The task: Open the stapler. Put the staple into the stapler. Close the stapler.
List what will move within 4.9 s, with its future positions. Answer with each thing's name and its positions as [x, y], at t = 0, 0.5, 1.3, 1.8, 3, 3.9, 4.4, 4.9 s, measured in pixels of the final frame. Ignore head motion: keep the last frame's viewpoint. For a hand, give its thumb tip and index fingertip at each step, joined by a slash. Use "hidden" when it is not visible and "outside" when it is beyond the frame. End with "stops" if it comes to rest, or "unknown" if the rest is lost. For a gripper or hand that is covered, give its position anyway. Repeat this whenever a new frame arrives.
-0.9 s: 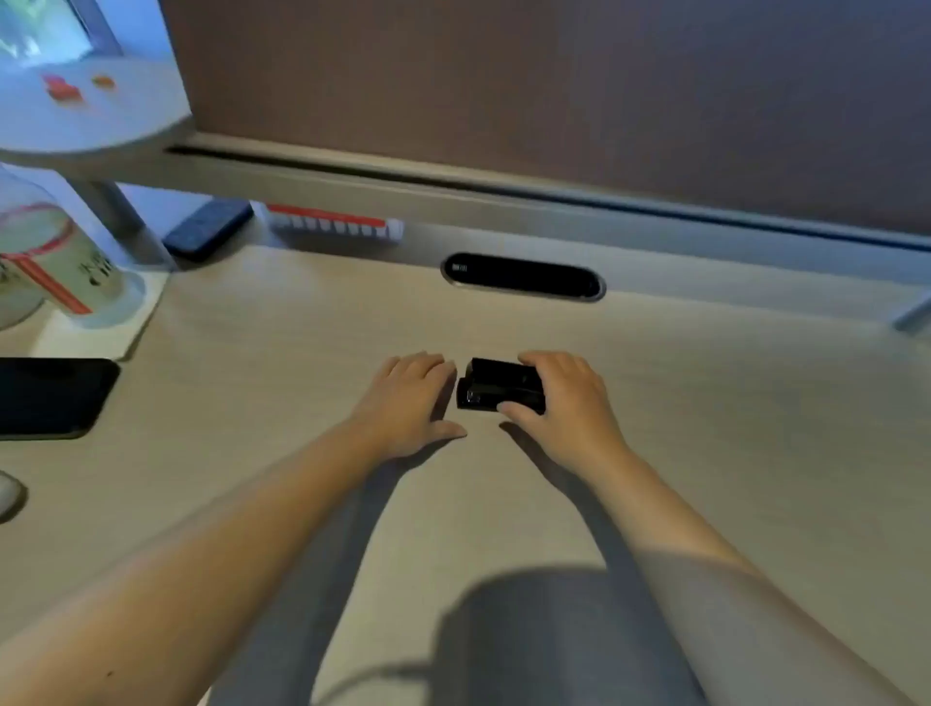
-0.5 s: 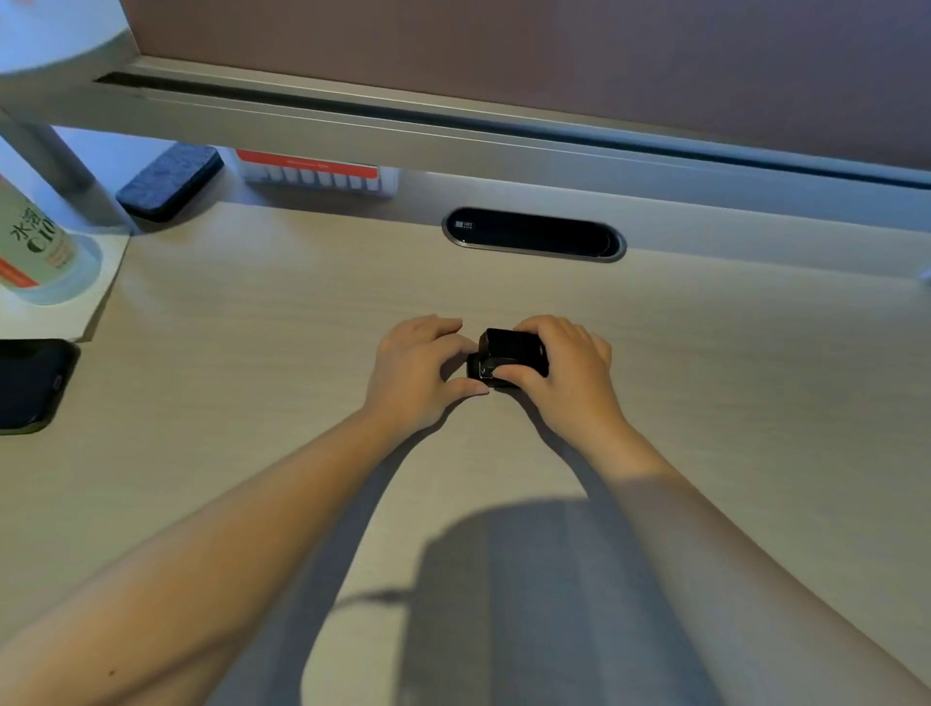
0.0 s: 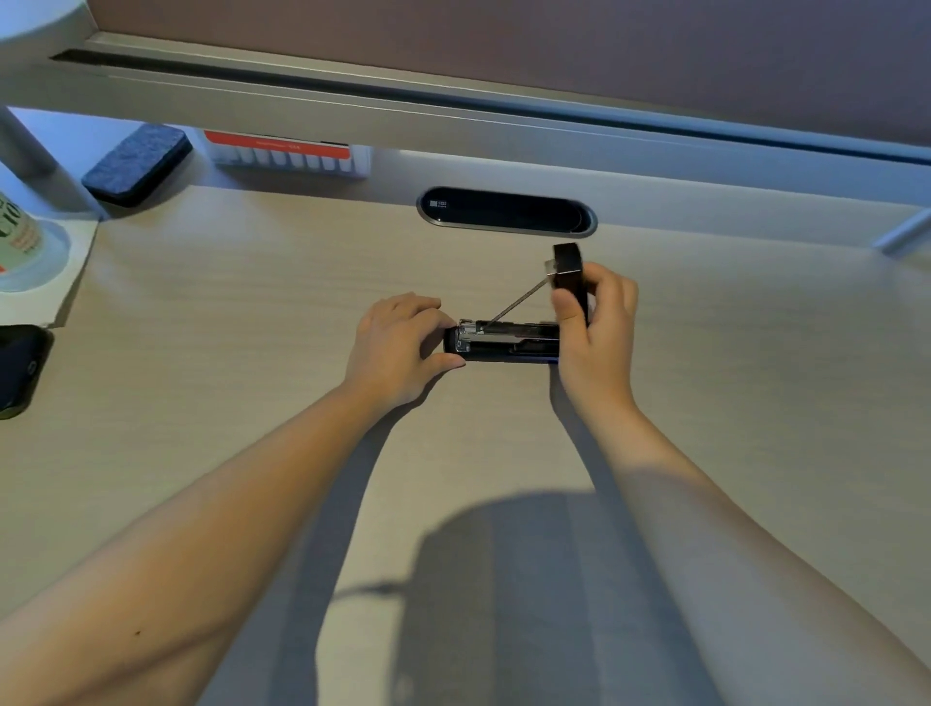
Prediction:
black stapler: [509, 339] [521, 339] [572, 442] [578, 540] [553, 611] [553, 620] [555, 639] [560, 654]
silver strip of staples: hidden [707, 593] [707, 593] outside outside stops
left hand: [460, 357]/[447, 326] [458, 356]/[447, 324] [505, 465]/[492, 429] [507, 573]/[492, 527] [494, 639]/[490, 579] [469, 625]/[472, 565] [467, 629]/[467, 575] [477, 632]/[476, 566]
right hand: [556, 288]/[561, 269] [675, 315]/[659, 321] [675, 574]/[713, 554] [673, 649]/[666, 625] [554, 646]/[551, 590] [610, 652]/[643, 582] [707, 677]/[760, 613] [608, 667]/[631, 635]

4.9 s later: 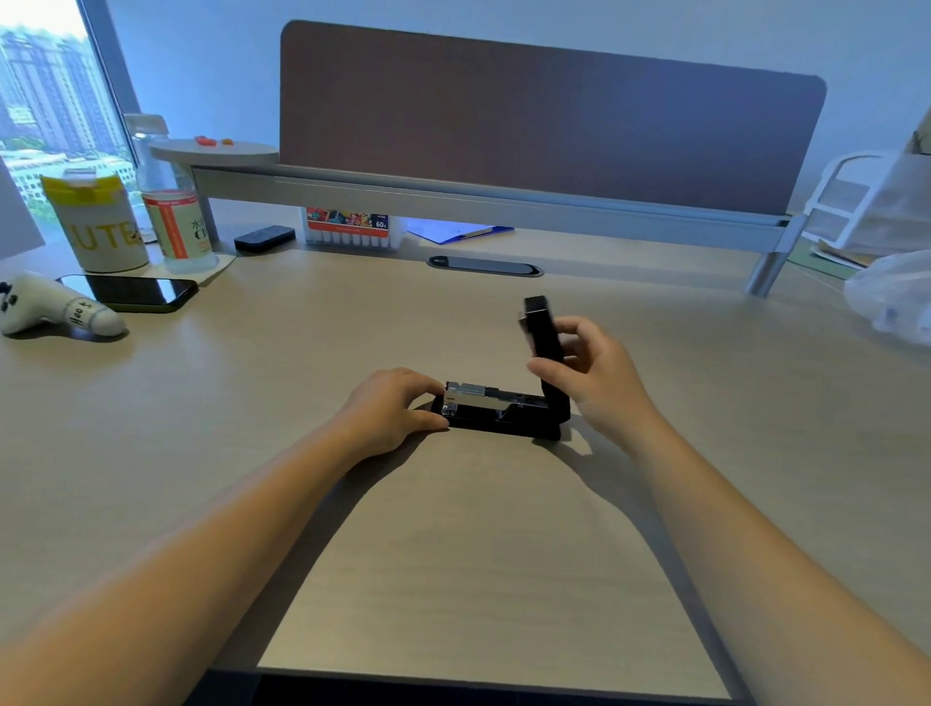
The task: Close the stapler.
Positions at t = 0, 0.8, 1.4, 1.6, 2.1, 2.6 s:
black stapler: [505, 409] [499, 398] [501, 400] [501, 399] [494, 355] [497, 299]
left hand: [447, 413]/[450, 384] [466, 359]/[461, 387] [470, 373]/[457, 408] [465, 402]/[457, 397] [454, 365]/[443, 350] [466, 307]/[455, 297]
right hand: [524, 360]/[532, 328] [514, 420]/[526, 383] [523, 421]/[539, 382] [536, 428]/[549, 403] [527, 374]/[533, 359] [522, 313]/[530, 312]

